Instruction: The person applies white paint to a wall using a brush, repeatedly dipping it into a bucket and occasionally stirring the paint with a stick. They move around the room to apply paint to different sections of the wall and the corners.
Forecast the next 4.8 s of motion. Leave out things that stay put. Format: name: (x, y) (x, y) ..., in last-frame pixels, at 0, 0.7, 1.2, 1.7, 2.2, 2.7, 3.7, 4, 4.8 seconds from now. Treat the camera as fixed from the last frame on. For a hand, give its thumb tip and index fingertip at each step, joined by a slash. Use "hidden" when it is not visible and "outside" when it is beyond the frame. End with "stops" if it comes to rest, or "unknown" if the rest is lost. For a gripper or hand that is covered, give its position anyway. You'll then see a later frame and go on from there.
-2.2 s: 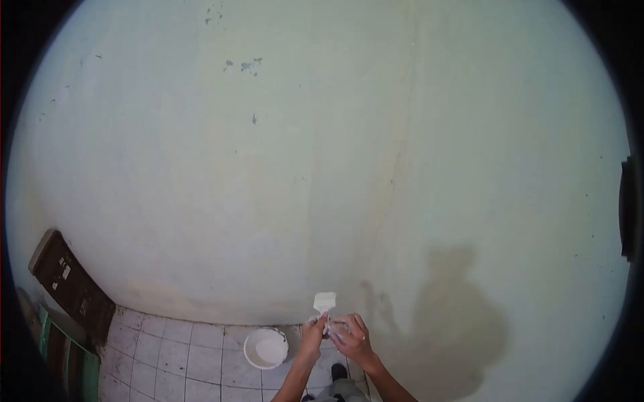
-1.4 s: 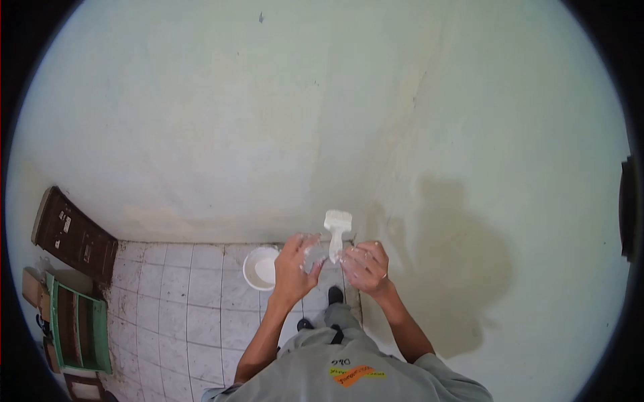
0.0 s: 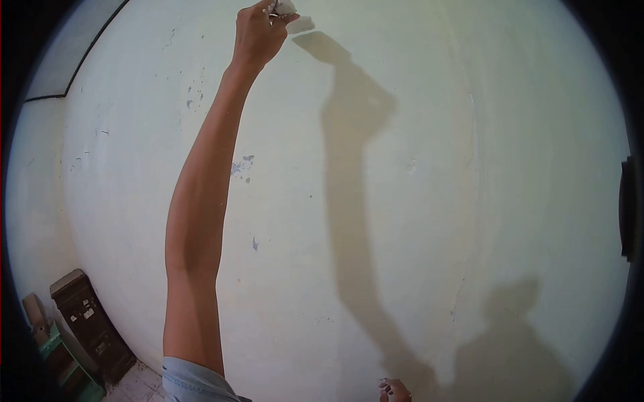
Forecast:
white paint brush: (294, 18) (295, 124) (292, 16) (315, 200) (291, 55) (320, 252) (316, 205) (331, 320) (330, 324)
left hand: (292, 11)/(292, 7) (287, 119)/(294, 111) (290, 5)/(294, 3) (307, 222)/(321, 215) (283, 52)/(291, 45) (321, 275)/(319, 267) (316, 225)/(321, 217) (331, 327)/(331, 324) (323, 329)/(330, 322)
right hand: (384, 391)/(385, 382) (378, 395)/(378, 391) (383, 396)/(382, 390) (382, 398)/(382, 394) (388, 401)/(386, 393) (381, 400)/(378, 393) outside/(367, 396) outside/(371, 399) outside/(365, 398)

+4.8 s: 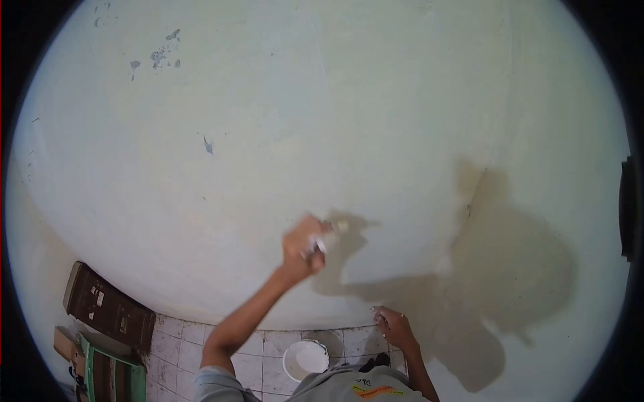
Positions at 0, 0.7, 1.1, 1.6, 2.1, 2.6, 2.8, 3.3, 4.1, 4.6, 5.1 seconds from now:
white paint brush: (328, 234) (346, 258) outside (357, 228) (351, 201) (343, 164) (343, 197) (344, 250) (343, 282) (279, 129) (330, 268)
left hand: (319, 241)/(328, 232) (342, 274)/(348, 269) outside (345, 245)/(366, 244) unknown
right hand: (382, 319)/(377, 311) (381, 317)/(377, 308) (374, 312)/(368, 304) (378, 315)/(372, 307) (380, 320)/(376, 311) (384, 322)/(379, 314) (379, 320)/(374, 312) (378, 322)/(374, 315) (382, 328)/(380, 321) (385, 336)/(382, 327) (384, 339)/(381, 331)

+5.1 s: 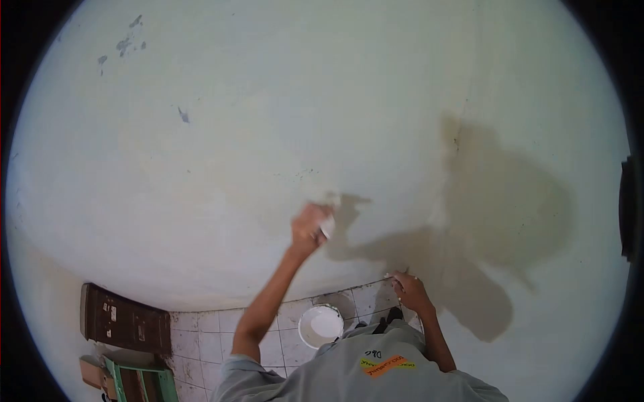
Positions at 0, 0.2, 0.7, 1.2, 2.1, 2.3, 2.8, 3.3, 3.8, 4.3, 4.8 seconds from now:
white paint brush: (328, 214) (270, 106) (340, 251) (274, 89) (302, 22) (363, 198) outside (394, 236) hidden (406, 354) outside
left hand: (329, 224)/(331, 214) (274, 107)/(269, 98) (335, 253)/(345, 246) (277, 97)/(283, 89) (287, 21)/(303, 0) (361, 221)/(372, 212) outside (382, 240)/(396, 233) unknown
right hand: (397, 283)/(392, 276) (391, 289)/(387, 281) (392, 308)/(390, 300) (393, 307)/(389, 300) (398, 307)/(397, 298) (394, 313)/(392, 304) (407, 311)/(406, 303) (411, 328)/(412, 319) (426, 346)/(427, 338) outside outside

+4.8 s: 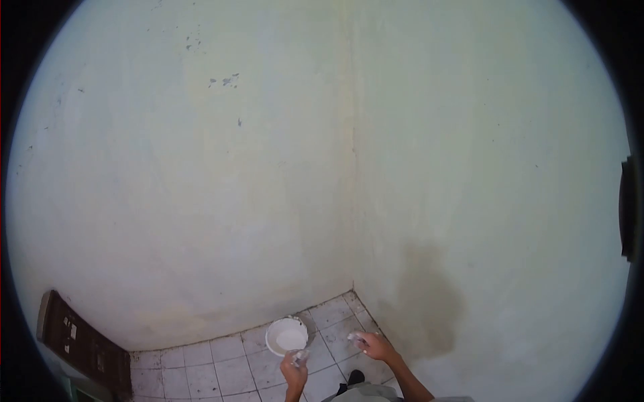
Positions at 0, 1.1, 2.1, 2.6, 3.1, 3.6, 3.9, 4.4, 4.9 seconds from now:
white paint brush: (300, 358) outside outside (323, 365) (358, 307) (340, 293) (308, 278) (286, 329) (293, 339)
left hand: (304, 357)/(301, 354) outside outside (316, 389)/(319, 385) (354, 327)/(357, 331) (346, 303)/(348, 306) (314, 285)/(316, 289) (288, 329)/(290, 333) (293, 340)/(296, 342)
right hand: (357, 344)/(353, 336) outside outside (343, 378)/(341, 380) (373, 324)/(372, 327) (352, 307)/(353, 312) (323, 288)/(323, 291) (327, 303)/(329, 305) (333, 312)/(335, 314)

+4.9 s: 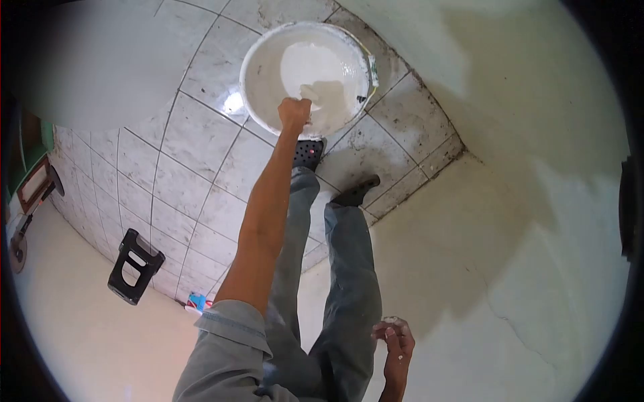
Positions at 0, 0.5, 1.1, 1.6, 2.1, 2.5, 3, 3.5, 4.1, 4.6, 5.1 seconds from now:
white paint brush: (307, 98) (298, 122) (281, 148) (288, 180) (247, 319) outside outside hidden hidden hidden hidden
left hand: (305, 103)/(306, 110) (291, 147)/(297, 149) (275, 191)/(304, 182) (285, 216)/(311, 207) (253, 346)/(307, 315) outside outside outside unknown
right hand: (392, 328)/(388, 321) (411, 395)/(406, 383) (439, 389)/(436, 380) (448, 388)/(445, 381) outside outside outside outside outside outside outside

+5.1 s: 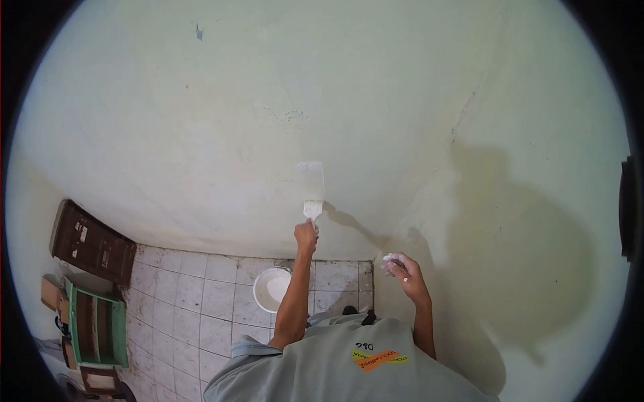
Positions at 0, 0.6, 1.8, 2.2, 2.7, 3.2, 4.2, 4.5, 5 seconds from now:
white paint brush: (312, 213) (299, 143) (302, 93) (307, 125) (313, 200) (300, 56) (316, 172) (319, 113) hidden
left hand: (309, 218)/(316, 228) (290, 158)/(300, 173) (293, 108)/(304, 123) (304, 138)/(312, 150) (311, 203)/(316, 210) (290, 70)/(301, 83) (309, 191)/(307, 180) (304, 118)/(300, 117) unknown
right hand: (392, 265)/(388, 260) (383, 259)/(379, 254) (387, 252)/(382, 249) (394, 251)/(389, 247) (394, 254)/(389, 250) (391, 251)/(386, 247) (373, 247)/(367, 244) (376, 245)/(371, 242) (385, 248)/(382, 246)

